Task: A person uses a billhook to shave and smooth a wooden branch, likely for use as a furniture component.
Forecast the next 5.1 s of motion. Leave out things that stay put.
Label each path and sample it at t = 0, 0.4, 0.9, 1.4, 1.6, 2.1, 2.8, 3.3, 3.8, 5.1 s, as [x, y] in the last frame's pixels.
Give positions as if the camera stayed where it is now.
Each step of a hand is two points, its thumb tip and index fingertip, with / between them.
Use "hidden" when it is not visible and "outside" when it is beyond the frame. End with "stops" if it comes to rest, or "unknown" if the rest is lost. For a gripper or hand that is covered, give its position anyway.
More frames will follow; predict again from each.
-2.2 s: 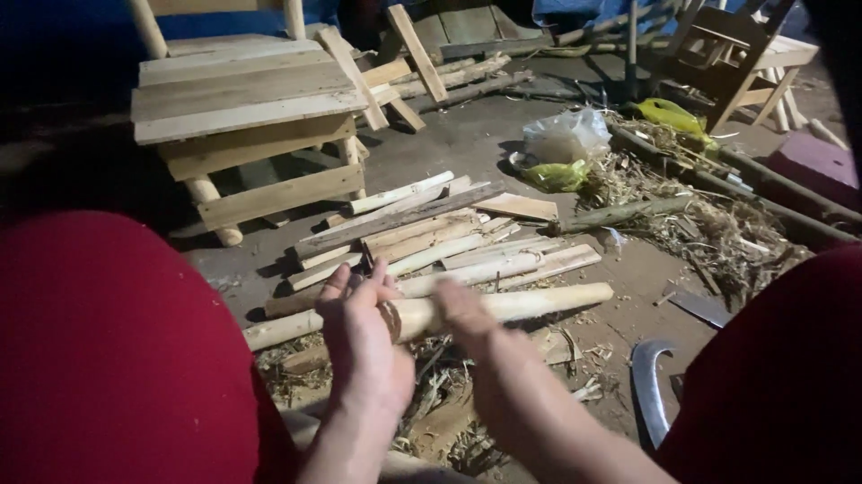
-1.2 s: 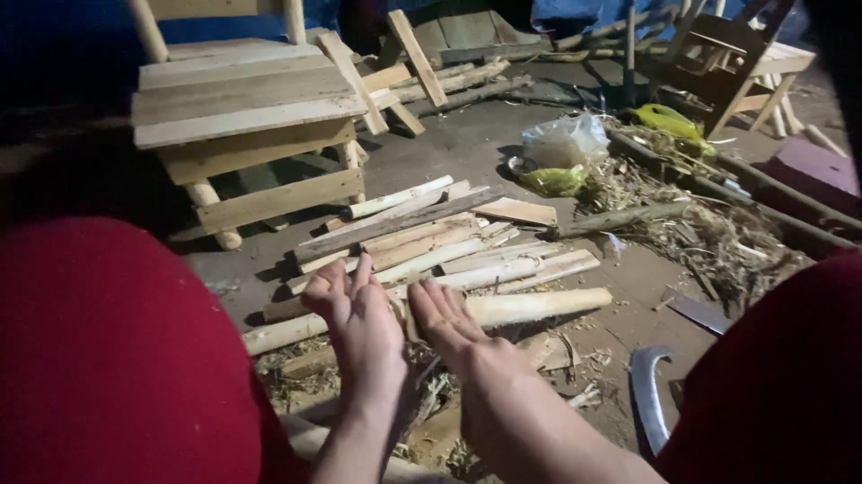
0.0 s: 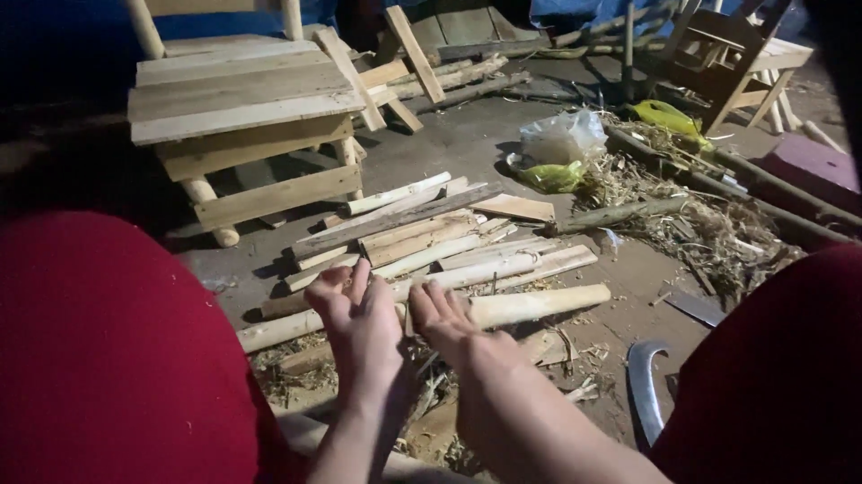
pale peeled wooden branch: [506, 308] [506, 324] [511, 317] [510, 329] [510, 325] [504, 310] [499, 303] [505, 307] [508, 301] [515, 309]
small piece of sandpaper: [409, 312] [477, 336] [462, 324] [494, 328] [501, 322] [409, 295] [409, 288] [445, 283] [421, 289] [466, 281]
left hand: [383, 294]/[351, 280] [391, 311]/[373, 290] [384, 324]/[391, 314] [411, 319]/[407, 320] [417, 319]/[434, 325] [392, 289]/[412, 289] [393, 289]/[397, 297] [377, 298]/[365, 279] [392, 282]/[391, 277] [410, 293]/[383, 275]
right hand: [490, 376]/[450, 300] [505, 366]/[489, 310] [496, 357]/[458, 308] [478, 342]/[511, 314] [512, 361]/[521, 283] [448, 335]/[410, 306] [436, 329]/[407, 298] [454, 303]/[421, 300] [487, 342]/[476, 291] [453, 309]/[469, 322]

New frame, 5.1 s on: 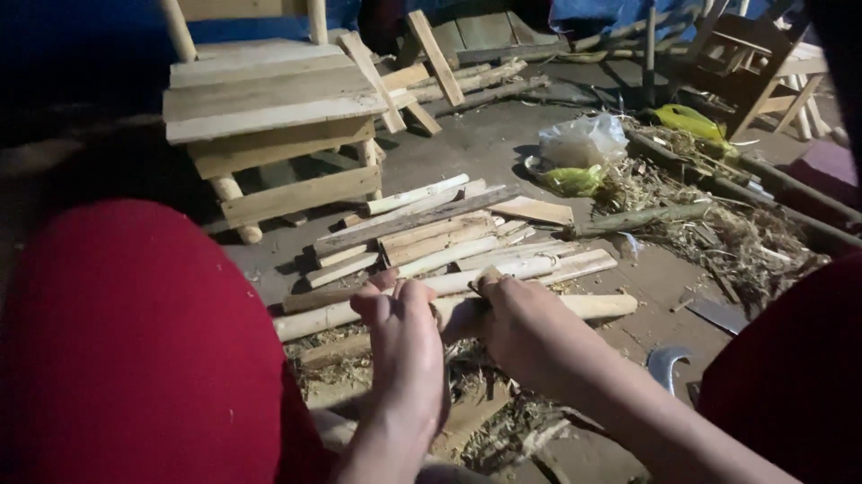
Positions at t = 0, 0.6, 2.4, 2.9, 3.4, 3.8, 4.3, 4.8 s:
pale peeled wooden branch: [533, 311] [535, 313] [540, 326] [521, 324] [532, 325] [534, 325] [519, 328] [521, 328]
small piece of sandpaper: [483, 282] [476, 299] [524, 312] [472, 319] [483, 319] [455, 322] [493, 317] [463, 329]
left hand: [427, 294]/[399, 276] [420, 295]/[391, 283] [414, 310]/[385, 285] [329, 307]/[340, 298] [353, 286]/[369, 279] [358, 280]/[376, 274] [350, 300]/[361, 288] [349, 311]/[361, 296]
right hand: [470, 310]/[486, 324] [474, 313]/[485, 343] [532, 341]/[555, 310] [519, 375]/[502, 310] [503, 337]/[469, 330] [498, 363]/[521, 317] [499, 366]/[499, 296] [471, 399]/[448, 313]

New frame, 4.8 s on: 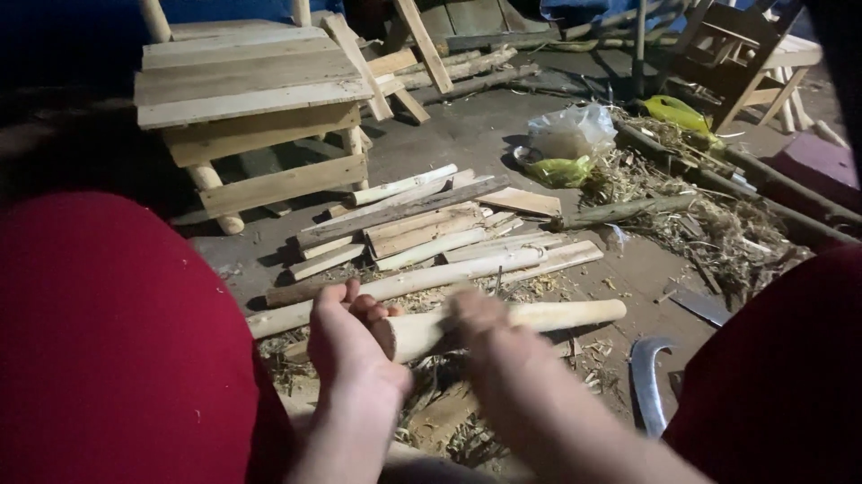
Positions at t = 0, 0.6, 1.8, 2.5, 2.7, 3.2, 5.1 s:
pale peeled wooden branch: [509, 320] [516, 334] [526, 326] [513, 325] [517, 333] [519, 328] [501, 321]
small piece of sandpaper: [451, 320] [506, 325] [466, 306] [435, 297] [513, 313] [420, 291] [525, 317]
left hand: [336, 300]/[348, 285] [353, 284]/[370, 272] [355, 274]/[379, 256] [296, 325]/[342, 306] [297, 302]/[346, 299] [308, 289]/[343, 293] [336, 310]/[342, 300]
right hand: [457, 390]/[436, 304] [506, 344]/[535, 340] [508, 379]/[536, 332] [471, 394]/[437, 312] [492, 387]/[515, 351] [472, 369]/[425, 289] [523, 319]/[501, 329]

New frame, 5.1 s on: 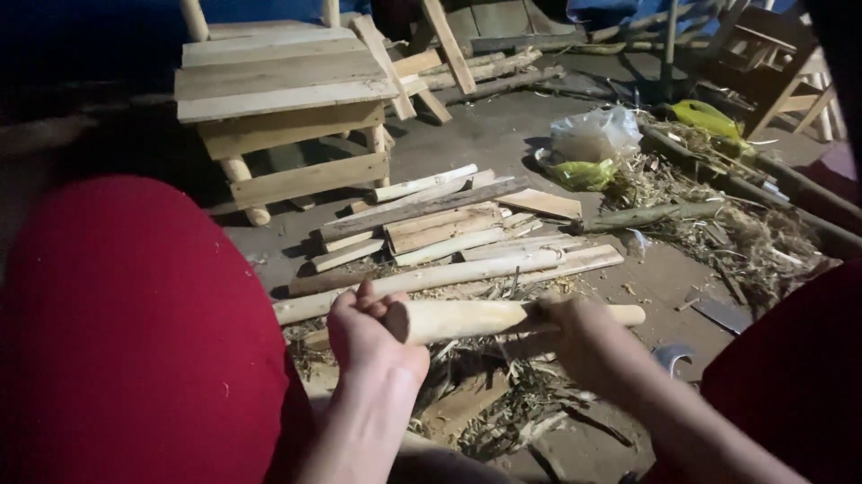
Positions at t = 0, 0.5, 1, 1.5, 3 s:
pale peeled wooden branch: [512, 317] [499, 266] [537, 269] [532, 276] [528, 272]
small piece of sandpaper: [536, 315] [567, 324] [546, 271] [451, 241] [469, 249]
left hand: [350, 302]/[357, 292] [444, 291]/[438, 282] [400, 237]/[454, 210] [426, 242]/[443, 262] [436, 251]/[452, 260]
right hand: [534, 317]/[512, 326] [569, 331]/[554, 336] [551, 308]/[530, 270] [504, 261]/[457, 236] [494, 284]/[479, 219]

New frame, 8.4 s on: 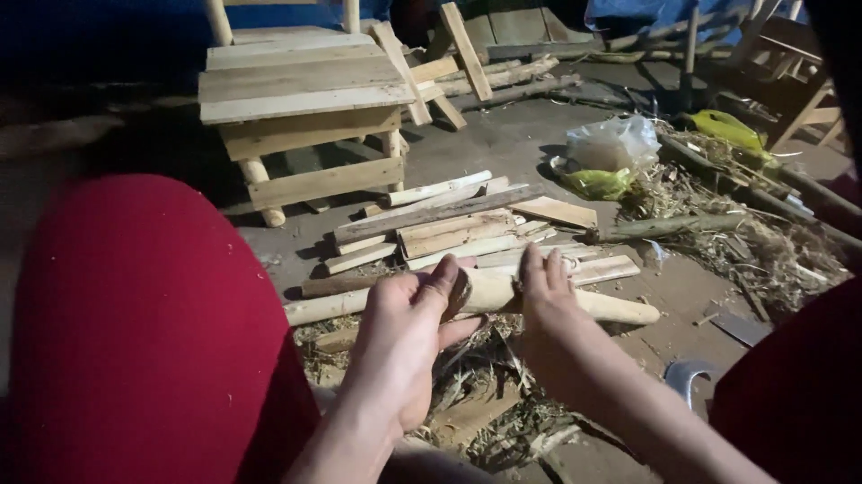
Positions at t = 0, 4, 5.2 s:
small piece of sandpaper: [520, 280] [509, 274] [545, 292]
left hand: [450, 264]/[467, 289] [452, 262]/[493, 288] [445, 274]/[476, 288]
right hand: [538, 342]/[530, 272] [578, 303]/[552, 238] [586, 346]/[586, 302]

